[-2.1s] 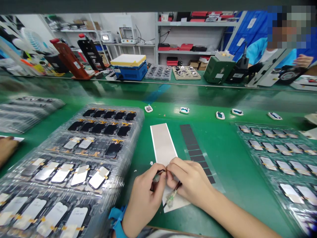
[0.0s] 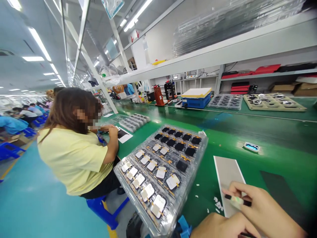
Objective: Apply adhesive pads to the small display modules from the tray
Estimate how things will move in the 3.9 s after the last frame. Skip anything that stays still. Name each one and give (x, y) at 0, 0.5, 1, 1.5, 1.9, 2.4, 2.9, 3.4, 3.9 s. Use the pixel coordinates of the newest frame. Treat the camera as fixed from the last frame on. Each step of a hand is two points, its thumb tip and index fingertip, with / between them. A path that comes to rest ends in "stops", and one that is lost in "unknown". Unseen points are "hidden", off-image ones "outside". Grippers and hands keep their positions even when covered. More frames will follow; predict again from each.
black tweezers with taped grip: (244, 202) outside outside outside outside outside outside hidden outside
small display module: (240, 232) (243, 231) (249, 228) (250, 226) (246, 223) (243, 220) (243, 218) outside outside
right hand: (230, 199)/(236, 204) (254, 229)/outside outside (254, 232)/outside (249, 227)/outside (250, 229)/outside (243, 223)/outside unknown

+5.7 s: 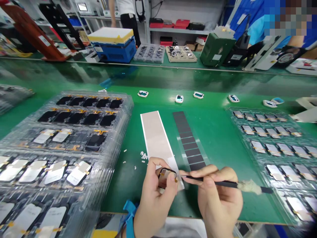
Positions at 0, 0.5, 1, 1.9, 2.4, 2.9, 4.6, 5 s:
black tweezers with taped grip: (228, 184) (234, 187) (211, 190) (215, 188) (192, 196) (187, 193) (145, 154) (147, 153)
small display module: (167, 178) (172, 186) (63, 148) (79, 137) stops
small display module: (95, 141) (95, 141) (95, 141) (130, 159) (156, 172) (156, 171) (172, 186) (162, 190)
left hand: (174, 169)/(167, 173) (179, 187)/(177, 188) (72, 141)/(69, 144) unknown
right hand: (206, 176)/(211, 180) (208, 174)/(216, 179) (193, 183)/(198, 188) (197, 182)/(185, 175) (171, 179)/(167, 173) (171, 169)/(164, 165) (147, 160)/(141, 161) (145, 160)/(149, 156)

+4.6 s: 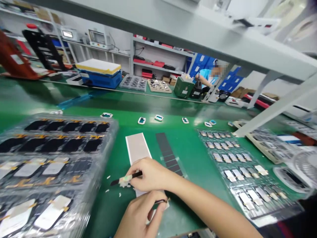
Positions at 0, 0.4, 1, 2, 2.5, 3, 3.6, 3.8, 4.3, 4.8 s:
black tweezers with taped grip: (131, 177) (134, 175) (164, 170) (162, 176) (162, 186) (164, 174) (187, 179) (176, 174) (174, 169) (186, 183)
small display module: (158, 203) (151, 206) (139, 192) (140, 194) (139, 192) (140, 191) (144, 188) (146, 186) stops
small grey adhesive pad: hidden hidden hidden hidden hidden hidden hidden hidden (154, 179) (150, 184)
left hand: (161, 202)/(166, 206) (153, 198)/(156, 197) (143, 187)/(143, 191) (139, 191)/(140, 191) (141, 187)/(142, 188) (146, 186)/(143, 186) (148, 184)/(151, 183) (148, 183)/(151, 183) (148, 181)/(149, 185) (146, 179)/(147, 182)
right hand: (134, 183)/(127, 185) (131, 183)/(136, 177) (143, 188)/(148, 192) (142, 185)/(146, 192) (146, 187)/(145, 192) (146, 179)/(150, 185) (172, 183)/(172, 183) (163, 178)/(164, 177) (161, 172)/(165, 173) (173, 179)/(177, 181)

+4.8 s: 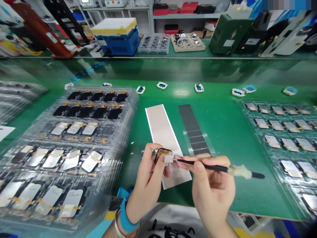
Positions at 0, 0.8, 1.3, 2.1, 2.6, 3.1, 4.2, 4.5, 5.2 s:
black tweezers with taped grip: (218, 169) (212, 174) (212, 174) (210, 174) (221, 174) (230, 130) (222, 136) (226, 134) (202, 206)
small display module: (164, 157) (164, 160) (163, 160) (162, 160) (163, 161) hidden (105, 130) stops
small display module: (61, 110) (61, 110) (61, 110) (61, 110) (61, 110) (61, 110) (61, 110) (66, 111) (174, 176)
right hand: (198, 160)/(204, 163) (191, 164)/(198, 168) (190, 164)/(198, 167) (191, 166)/(197, 169) (203, 164)/(209, 166) (210, 127)/(214, 131) (198, 138)/(193, 138) (202, 134)/(200, 135) (189, 179)/(183, 183)

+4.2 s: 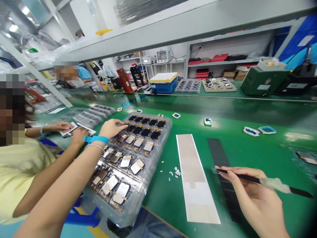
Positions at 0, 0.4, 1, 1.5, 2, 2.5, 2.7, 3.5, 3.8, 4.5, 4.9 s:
black tweezers with taped grip: (257, 180) (261, 178) (231, 237) (225, 221) (217, 222) (228, 193) (204, 174) (209, 166) (215, 200) (214, 180) (210, 191)
small display module: (130, 128) (130, 128) (202, 202) (191, 192) (192, 192) (195, 199) (201, 211) (186, 185) (183, 183) (187, 187) (188, 187)
left hand: (125, 125)/(123, 124) (131, 118)/(128, 116) (201, 203)/(212, 208) (196, 190)/(200, 193) (197, 191)/(201, 194) (202, 196)/(205, 204) (207, 210)/(210, 218) (191, 184)/(194, 188) (189, 182)/(191, 184) (188, 183)/(188, 187) (190, 183)/(190, 185)
right hand: (227, 173)/(222, 173) (232, 171)/(230, 172) (217, 207)/(211, 207) (209, 195)/(203, 190) (210, 194)/(200, 186) (207, 180)/(207, 186) (194, 174)/(193, 175) (194, 167)/(194, 167) (201, 178)/(197, 178) (192, 181)/(194, 192) (194, 183)/(193, 190)

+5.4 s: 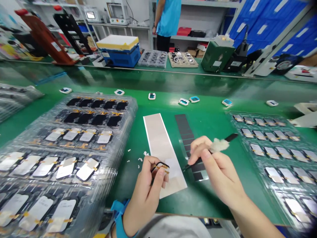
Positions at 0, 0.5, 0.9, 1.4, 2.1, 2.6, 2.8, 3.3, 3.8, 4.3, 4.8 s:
black tweezers with taped grip: (209, 152) (181, 199) (196, 155) (188, 160) (187, 160) (207, 155) (207, 161) (198, 228) (185, 214) (184, 207) (197, 163)
small display module: (159, 170) (162, 175) (161, 172) (163, 175) (163, 174) (160, 171) (162, 181) (166, 182) (167, 172) (165, 171) (164, 173)
left hand: (160, 166)/(162, 172) (163, 167)/(163, 177) (163, 167)/(163, 178) (164, 171)/(164, 178) (168, 172)/(165, 171) (162, 171)/(163, 172) (164, 180)/(166, 181) (170, 174)/(170, 179) (172, 166)/(172, 172) (168, 165)/(170, 171) (165, 168)/(165, 172)
right hand: (198, 151)/(188, 167) (179, 180)/(171, 182) (177, 162)/(180, 167) (167, 174)/(173, 176) (167, 172)/(173, 175) (196, 150)/(184, 163) (193, 160)/(189, 166) (184, 198)/(176, 194) (178, 190)/(172, 185) (177, 185)/(171, 185) (177, 166)/(176, 173)

